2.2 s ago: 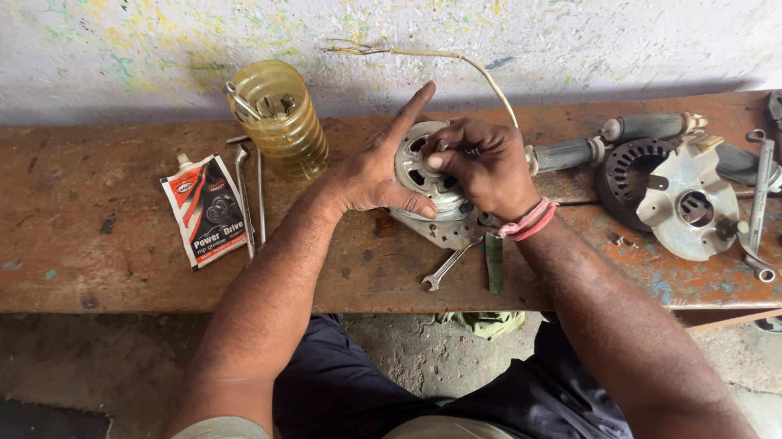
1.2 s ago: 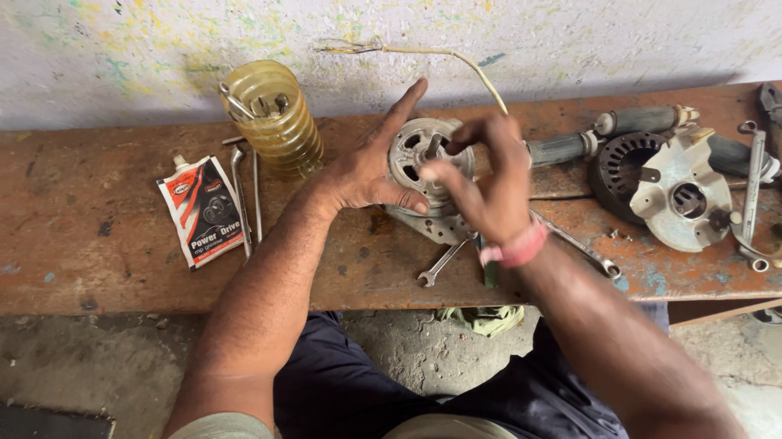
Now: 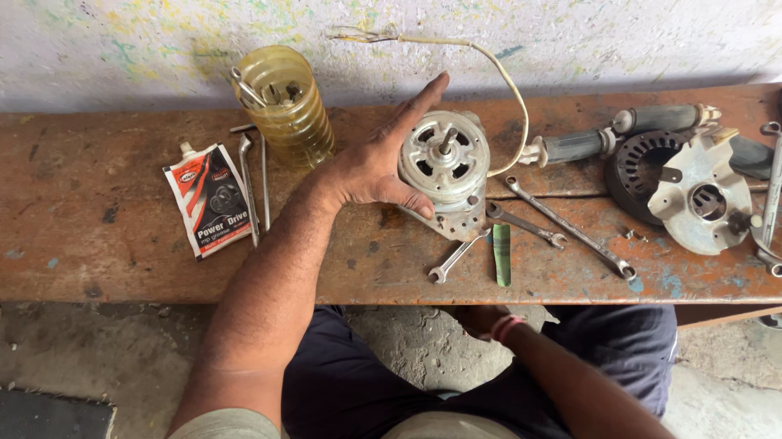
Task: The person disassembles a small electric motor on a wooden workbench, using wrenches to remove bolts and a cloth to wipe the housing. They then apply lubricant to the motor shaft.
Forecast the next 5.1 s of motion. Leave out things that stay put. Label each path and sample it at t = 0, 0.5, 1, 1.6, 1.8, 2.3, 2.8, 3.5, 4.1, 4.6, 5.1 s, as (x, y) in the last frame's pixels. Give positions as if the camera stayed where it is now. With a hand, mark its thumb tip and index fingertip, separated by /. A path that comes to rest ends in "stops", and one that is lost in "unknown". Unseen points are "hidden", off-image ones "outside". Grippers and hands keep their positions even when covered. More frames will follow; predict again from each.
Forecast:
silver electric motor with cable: (445, 168) (445, 165) hidden hidden hidden hidden (440, 156) (448, 154) (441, 150) (429, 165) (429, 165)
green cloth: (498, 333) (508, 348) (439, 243) (446, 232) (454, 235) (447, 234) (478, 228) (445, 260) (449, 237) (547, 246) (308, 226)
left hand: (428, 223)/(437, 78) (429, 219)/(441, 79) (420, 201)/(430, 98) (413, 208)/(434, 85) (427, 208)/(449, 105) (425, 197)/(437, 105) (431, 202)/(431, 84) (444, 185)/(424, 64) (431, 208)/(429, 69) (444, 213)/(446, 169) (278, 166)/(277, 138)
right hand: (436, 321)/(437, 298) (563, 345)/(573, 328) (437, 144)/(444, 108) (446, 160)/(455, 114) (445, 155)/(442, 124) (444, 157)/(445, 119) (550, 111)/(538, 80) (458, 222)/(430, 198) (459, 207)/(433, 182) (553, 187)/(543, 135) (440, 343)/(411, 284)

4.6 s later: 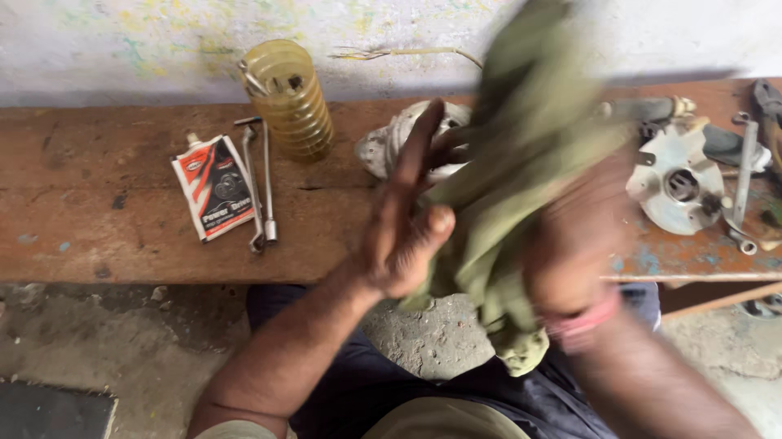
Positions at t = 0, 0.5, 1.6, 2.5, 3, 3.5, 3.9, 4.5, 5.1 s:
silver electric motor with cable: (409, 140) (409, 140) (409, 140) (409, 140) (427, 160) (432, 159) (441, 162) (452, 164) (453, 164)
green cloth: (513, 183) (308, 204) (283, 247) (309, 232) stops
oil bottle with orange flip cap: hidden hidden hidden (585, 162) (564, 106) (576, 109) (588, 71) (542, 55) (533, 56)
left hand: (437, 199)/(439, 160) (281, 152)/(280, 127) (335, 175)/(319, 141) (498, 159)/(506, 100) (414, 121)/(397, 116) (424, 129)/(406, 124) (420, 137)/(408, 119) (438, 139)/(427, 133) (440, 140)/(429, 133)
right hand: (533, 162)/(524, 116) (432, 313)/(406, 262) outside (584, 193)/(600, 140) (571, 153)/(588, 97) (588, 146)/(600, 98) (599, 88)/(618, 44) (542, 64)/(545, 9) (527, 69)/(529, 16)

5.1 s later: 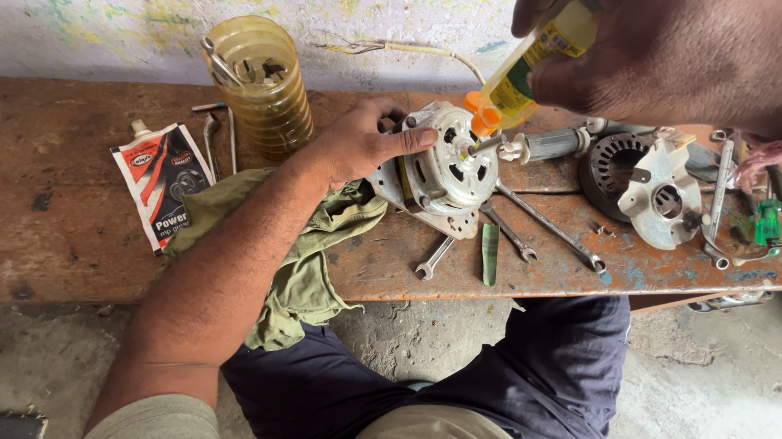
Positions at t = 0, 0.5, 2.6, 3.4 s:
silver electric motor with cable: (440, 167) (439, 166) (417, 167) (414, 167)
left hand: (428, 141)/(410, 129) (425, 142)/(406, 131) (425, 137)/(444, 115) (432, 133)/(441, 95)

